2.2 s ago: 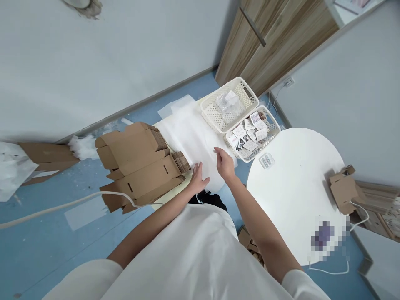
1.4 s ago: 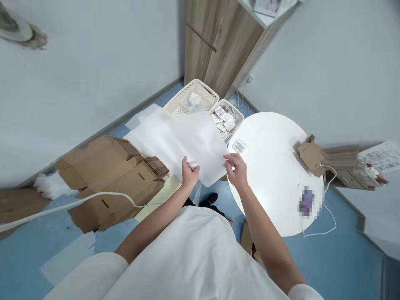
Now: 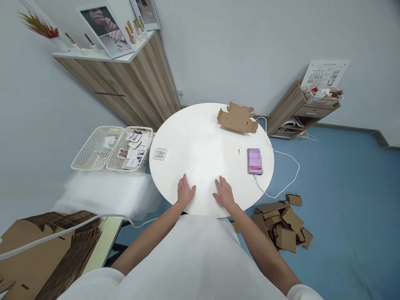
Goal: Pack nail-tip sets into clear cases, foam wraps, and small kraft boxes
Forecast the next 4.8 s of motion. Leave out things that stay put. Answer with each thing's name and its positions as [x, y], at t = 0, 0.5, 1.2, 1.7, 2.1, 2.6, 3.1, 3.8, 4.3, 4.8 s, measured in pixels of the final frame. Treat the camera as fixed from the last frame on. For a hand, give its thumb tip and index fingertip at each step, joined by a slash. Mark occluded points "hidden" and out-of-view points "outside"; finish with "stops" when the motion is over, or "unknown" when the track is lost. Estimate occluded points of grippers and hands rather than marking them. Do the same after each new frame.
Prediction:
clear nail-tip case: [160, 154] [160, 154] [160, 154] [165, 157] [190, 167] [212, 184] [207, 186] stops
left hand: [194, 187]/[187, 176] [197, 193]/[196, 181] [158, 164]/[152, 154] [157, 164]/[157, 155] [175, 174]/[179, 165] [200, 192]/[207, 183] [201, 205]/[202, 198] [189, 204]/[190, 207] [187, 193]/[189, 191] [189, 190]/[196, 189]
right hand: [216, 193]/[217, 180] [213, 196]/[217, 185] [172, 170]/[176, 161] [165, 166]/[167, 155] [194, 177]/[191, 167] [220, 196]/[214, 187] [216, 203]/[215, 201] [205, 211]/[206, 207] [212, 198]/[211, 201] [210, 195]/[206, 191]

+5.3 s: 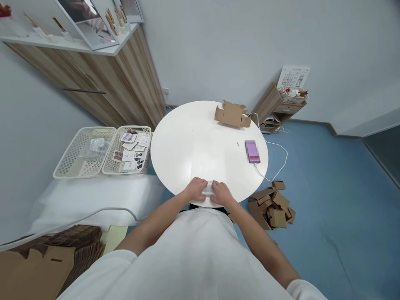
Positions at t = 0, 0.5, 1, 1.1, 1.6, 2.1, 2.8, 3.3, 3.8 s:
left hand: [204, 196]/[207, 190] [205, 190]/[205, 185] [205, 183]/[204, 183] [206, 184]/[204, 182] [199, 186]/[203, 176] [204, 197]/[207, 185] [200, 180]/[200, 178] [193, 174]/[190, 172] [196, 175]/[193, 172]
right hand: [213, 196]/[212, 189] [213, 188]/[213, 188] [214, 184]/[214, 185] [215, 184]/[215, 186] [214, 183]/[213, 182] [212, 199]/[211, 188] [212, 178]/[212, 177] [224, 182]/[222, 179] [208, 190]/[209, 173]

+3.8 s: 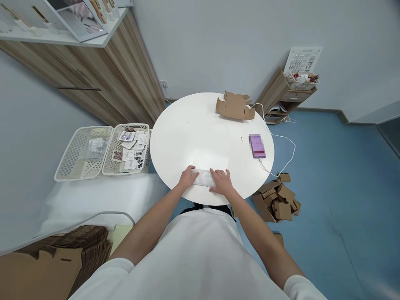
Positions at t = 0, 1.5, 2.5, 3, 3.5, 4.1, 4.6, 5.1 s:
white foam wrap sheet: [206, 175] [216, 175] [218, 168] [213, 171] [216, 168] [215, 167] [216, 169] [214, 183]
left hand: [198, 173]/[194, 170] [215, 194]/[217, 180] [222, 192]/[221, 179] unknown
right hand: [210, 188]/[211, 170] [228, 181]/[235, 175] [225, 180]/[224, 172] [220, 181]/[216, 173] [220, 180]/[217, 173] [222, 176]/[219, 170] [222, 185]/[215, 172] [218, 192]/[215, 185]

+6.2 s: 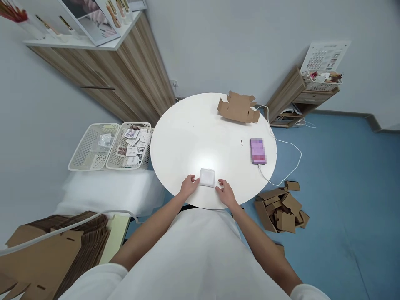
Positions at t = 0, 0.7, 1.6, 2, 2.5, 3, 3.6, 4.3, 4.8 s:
white foam wrap sheet: [207, 178] [204, 176] [159, 146] stops
small kraft folding box: [39, 262] [39, 262] [39, 262] [39, 262] [39, 262] [39, 262] [39, 262] [46, 262] [20, 273]
left hand: [198, 180]/[195, 178] [198, 181]/[196, 177] [159, 161]/[154, 149] [159, 160]/[152, 147] [158, 184]/[158, 175] [134, 210]/[133, 203] [70, 260]/[66, 258] [69, 268]/[70, 261] [47, 284]/[61, 274]
right hand: [217, 187]/[218, 181] [210, 185]/[209, 178] [159, 154]/[164, 147] [158, 154]/[163, 145] [172, 175]/[175, 168] [156, 188]/[157, 186] [86, 238]/[81, 226] [79, 230]/[71, 227] [39, 246]/[43, 243]

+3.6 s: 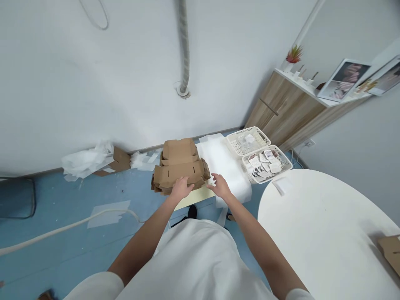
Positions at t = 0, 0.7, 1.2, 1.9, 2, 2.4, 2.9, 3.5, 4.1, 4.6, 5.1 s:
small kraft folding box: [180, 165] [180, 165] [179, 160] [182, 162] [183, 162] [195, 169] [215, 176] [288, 241] [312, 273] [321, 276] [317, 271]
left hand: [193, 184]/[190, 178] [186, 184]/[186, 180] [179, 180]/[182, 182] [174, 183]/[178, 182] [174, 185]/[179, 185] [183, 193]/[187, 194] [188, 172]/[181, 162] [260, 218]/[259, 213] [285, 246]/[283, 242] [288, 264]/[298, 247] [286, 262]/[286, 269]
right hand: [208, 186]/[211, 175] [204, 172]/[203, 166] [200, 165]/[200, 164] [194, 185]/[191, 183] [202, 175]/[198, 173] [205, 169]/[206, 169] [231, 179]/[229, 180] [321, 288]/[320, 268] outside outside outside

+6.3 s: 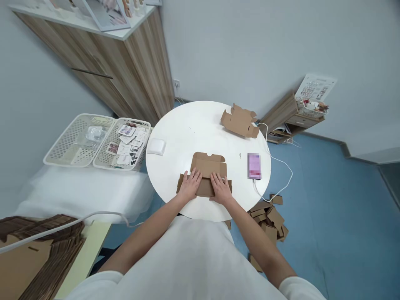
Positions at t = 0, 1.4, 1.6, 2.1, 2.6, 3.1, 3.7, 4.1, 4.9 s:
small kraft folding box: [207, 176] [193, 179] [193, 178] [193, 180] [192, 181] [195, 181] [195, 180] [197, 181] [206, 178]
left hand: [196, 196]/[204, 176] [176, 193]/[175, 185] [175, 186]/[174, 183] [174, 188]/[176, 182] [177, 204]/[183, 175] [178, 203]/[184, 175] [183, 205]/[186, 177] [183, 205]/[187, 177] [188, 194]/[188, 186]
right hand: [210, 200]/[210, 176] [193, 201]/[196, 178] [191, 205]/[196, 178] [191, 208]/[195, 181] [192, 208]/[195, 182] [212, 201]/[212, 192] [205, 194]/[210, 190] [209, 196]/[209, 195] [217, 199]/[217, 195]

